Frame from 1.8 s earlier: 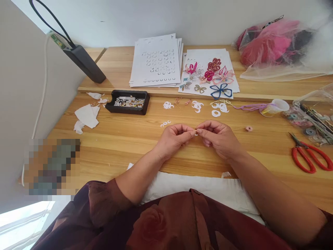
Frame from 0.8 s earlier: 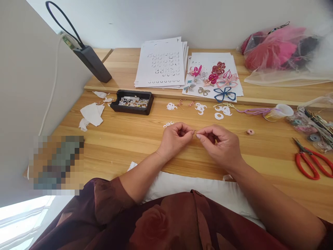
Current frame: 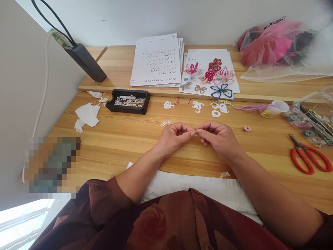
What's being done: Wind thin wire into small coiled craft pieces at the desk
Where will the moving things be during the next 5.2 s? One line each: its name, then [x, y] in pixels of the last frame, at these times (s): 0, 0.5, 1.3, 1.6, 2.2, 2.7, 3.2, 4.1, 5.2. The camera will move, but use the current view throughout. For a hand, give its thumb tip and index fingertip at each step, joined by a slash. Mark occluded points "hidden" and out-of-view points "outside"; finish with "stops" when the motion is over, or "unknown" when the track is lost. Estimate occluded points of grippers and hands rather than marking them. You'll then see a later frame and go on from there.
small thin wire craft piece: [196, 132] [190, 127] [191, 133] [193, 133] [194, 129] [189, 127] [194, 133] [195, 130] [190, 127]
left hand: [198, 132]/[192, 135] [191, 124]/[186, 129] [191, 131]/[189, 133] [195, 135]/[193, 137] [197, 129]/[190, 132] [190, 124]/[184, 128] [192, 133]/[191, 135] [196, 128]/[190, 131] [191, 124]/[185, 127]

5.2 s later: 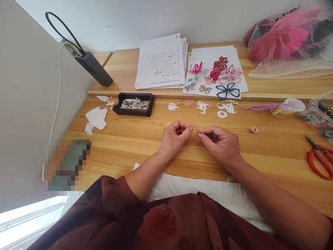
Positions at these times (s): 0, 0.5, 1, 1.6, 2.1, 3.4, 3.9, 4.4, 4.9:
small thin wire craft piece: [195, 129] [196, 131] [195, 131] [195, 131] [194, 133] [197, 131] [195, 130] [199, 134] [199, 137]
left hand: [195, 126]/[190, 129] [196, 129]/[192, 130] [195, 129]/[193, 130] [196, 130]/[193, 131] [195, 131]/[193, 131] [199, 129]/[192, 132] [196, 128]/[191, 130] [199, 136]/[194, 137] [201, 139]/[196, 139]

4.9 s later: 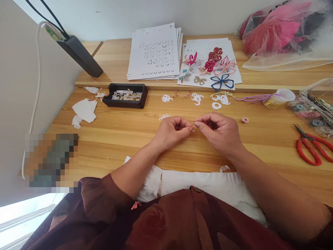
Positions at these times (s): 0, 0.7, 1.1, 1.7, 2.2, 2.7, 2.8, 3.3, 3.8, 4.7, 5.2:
small thin wire craft piece: [194, 127] [193, 122] [189, 120] [189, 121] [193, 127] [194, 126] [193, 124] [192, 122] [193, 119] [170, 156] [174, 145]
left hand: [195, 129]/[190, 130] [194, 121]/[188, 124] [190, 117]/[184, 121] [190, 119]/[185, 122] [194, 128]/[189, 130] [197, 125]/[190, 129] [195, 122]/[189, 127] [195, 120]/[188, 124] [184, 113]/[181, 113] [132, 74]/[138, 69] [129, 39]/[137, 29]
right hand: [197, 122]/[196, 123] [194, 123]/[194, 122] [193, 125]/[193, 124] [193, 127]/[192, 126] [197, 124]/[196, 124] [195, 122]/[198, 123] [195, 122]/[197, 122] [193, 125]/[193, 124] [195, 121]/[194, 122] [170, 158]/[172, 160] [157, 196]/[159, 202]

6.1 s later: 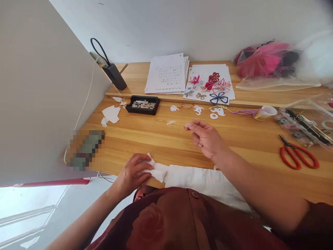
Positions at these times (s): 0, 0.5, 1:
small white tissue: [157, 170] [145, 139] [174, 136]
left hand: [151, 171]/[154, 169] [139, 131]/[147, 134] [177, 137]/[177, 135]
right hand: [189, 125]/[190, 128] [187, 132]/[188, 134] [190, 132]/[189, 134]

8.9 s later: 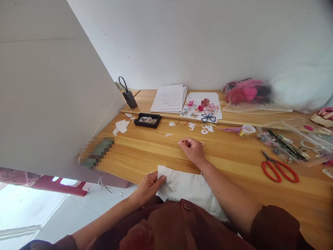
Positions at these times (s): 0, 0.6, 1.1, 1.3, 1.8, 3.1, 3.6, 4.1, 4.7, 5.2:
small thin wire craft piece: [178, 142] [214, 125] [194, 131] [187, 136] [184, 138] stops
small white tissue: [171, 183] [169, 183] [160, 178] [156, 170] [168, 146] [166, 150] [168, 160] [168, 159] [168, 167] [169, 170]
left hand: [167, 176]/[170, 182] [164, 177]/[165, 183] [158, 173]/[161, 177] [157, 163]/[160, 166] [163, 141]/[167, 142] [163, 148]/[167, 146] [160, 165]/[172, 168] [168, 166]/[176, 155] [165, 172]/[165, 163] [171, 167]/[170, 156]
right hand: [180, 142]/[181, 144] [213, 122]/[218, 130] [193, 130]/[196, 134] [187, 134]/[188, 137] [183, 139]/[183, 142] stops

